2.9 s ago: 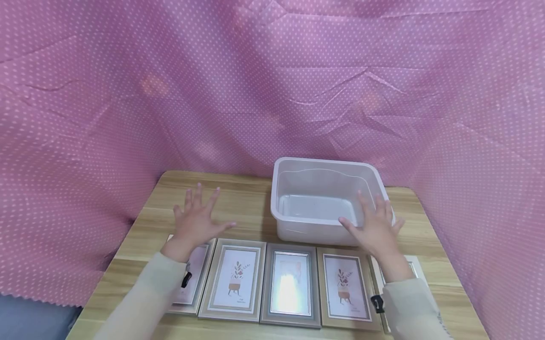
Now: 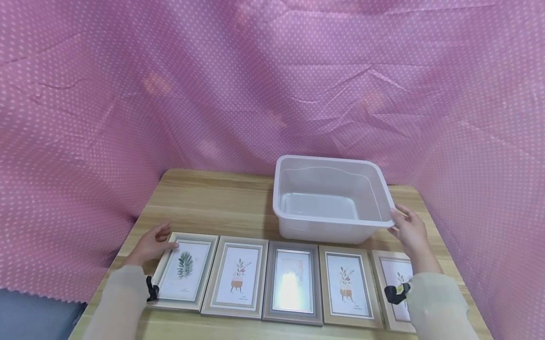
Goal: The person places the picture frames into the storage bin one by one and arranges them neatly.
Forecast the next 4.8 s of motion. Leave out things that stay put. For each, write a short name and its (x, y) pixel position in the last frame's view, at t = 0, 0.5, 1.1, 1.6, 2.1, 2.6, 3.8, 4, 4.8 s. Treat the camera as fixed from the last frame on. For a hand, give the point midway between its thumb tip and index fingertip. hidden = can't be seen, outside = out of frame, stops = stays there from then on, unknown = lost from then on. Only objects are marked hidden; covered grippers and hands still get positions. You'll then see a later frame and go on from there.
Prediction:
gold picture frame with green leaf print: (184, 271) (183, 272) (183, 272) (179, 270) (174, 265) (172, 254) (196, 197) (201, 188) (226, 156)
left hand: (171, 233) (170, 241) (168, 241) (166, 236) (163, 227) (160, 215) (165, 180) (170, 172) (195, 143)

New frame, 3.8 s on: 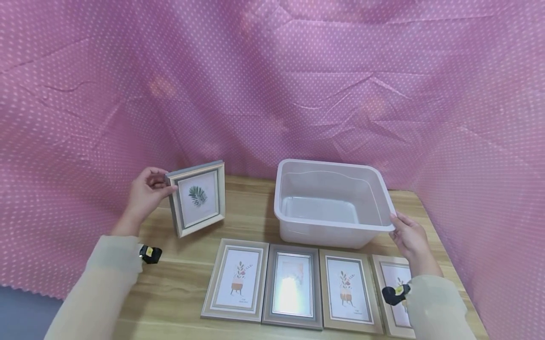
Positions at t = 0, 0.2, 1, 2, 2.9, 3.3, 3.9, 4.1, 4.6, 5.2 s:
gold picture frame with green leaf print: (198, 198) (204, 189) (231, 157) (285, 141) (308, 161) (302, 174) (297, 183) (294, 185) (289, 186) (288, 184)
left hand: (169, 181) (174, 174) (199, 145) (257, 128) (285, 149) (282, 164) (279, 179) (279, 182) (277, 187) (279, 189)

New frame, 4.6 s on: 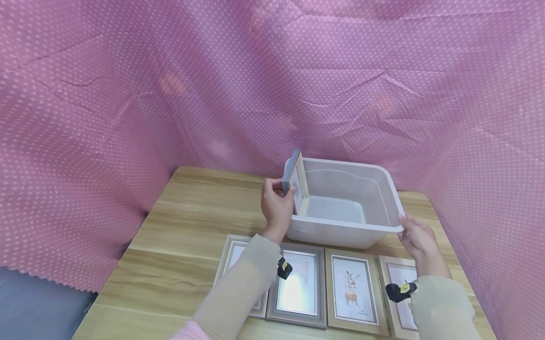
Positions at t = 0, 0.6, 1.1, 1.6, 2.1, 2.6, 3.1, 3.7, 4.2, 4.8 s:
left hand: (284, 184) (286, 187) (286, 192) (286, 198) (287, 203) (288, 203) (288, 204) (287, 198) (276, 200) (252, 212)

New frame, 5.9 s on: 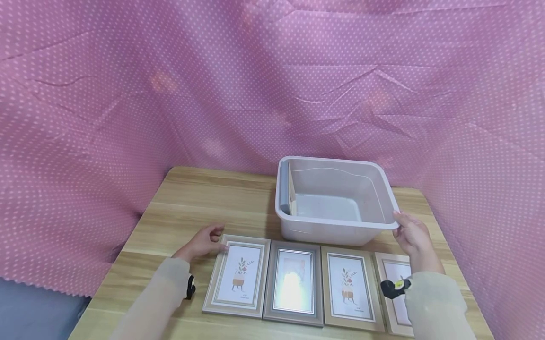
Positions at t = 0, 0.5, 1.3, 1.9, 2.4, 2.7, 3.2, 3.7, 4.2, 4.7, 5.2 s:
cream picture frame with potted plant print: (238, 276) (239, 275) (234, 281) (227, 274) (226, 267) (225, 263) (224, 236) (221, 199) (224, 165) (238, 133) (278, 125)
left hand: (223, 236) (222, 242) (220, 243) (213, 231) (211, 221) (209, 218) (201, 199) (194, 171) (195, 144) (208, 123) (245, 115)

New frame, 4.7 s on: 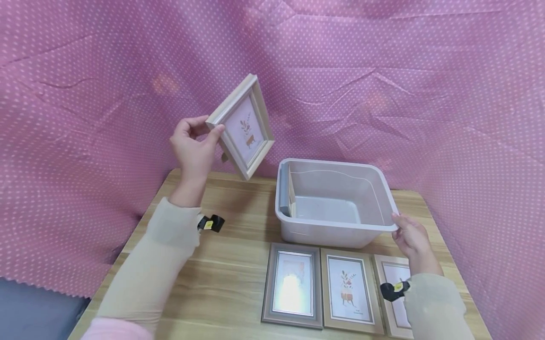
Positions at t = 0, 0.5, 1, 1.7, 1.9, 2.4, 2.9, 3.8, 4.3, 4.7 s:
cream picture frame with potted plant print: (244, 128) (280, 122) (315, 135) (320, 163) (318, 172) (312, 181) (311, 188) (300, 185) (297, 185) (294, 186)
left hand: (212, 123) (248, 115) (286, 127) (298, 159) (296, 168) (295, 184) (299, 196) (297, 197) (295, 198) (291, 200)

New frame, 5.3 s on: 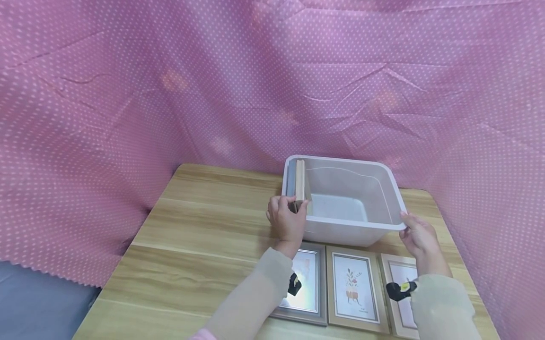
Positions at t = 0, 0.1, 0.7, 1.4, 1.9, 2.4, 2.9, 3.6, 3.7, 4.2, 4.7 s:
left hand: (298, 200) (298, 200) (298, 202) (296, 198) (288, 200) (278, 213) (275, 231) (276, 246) stops

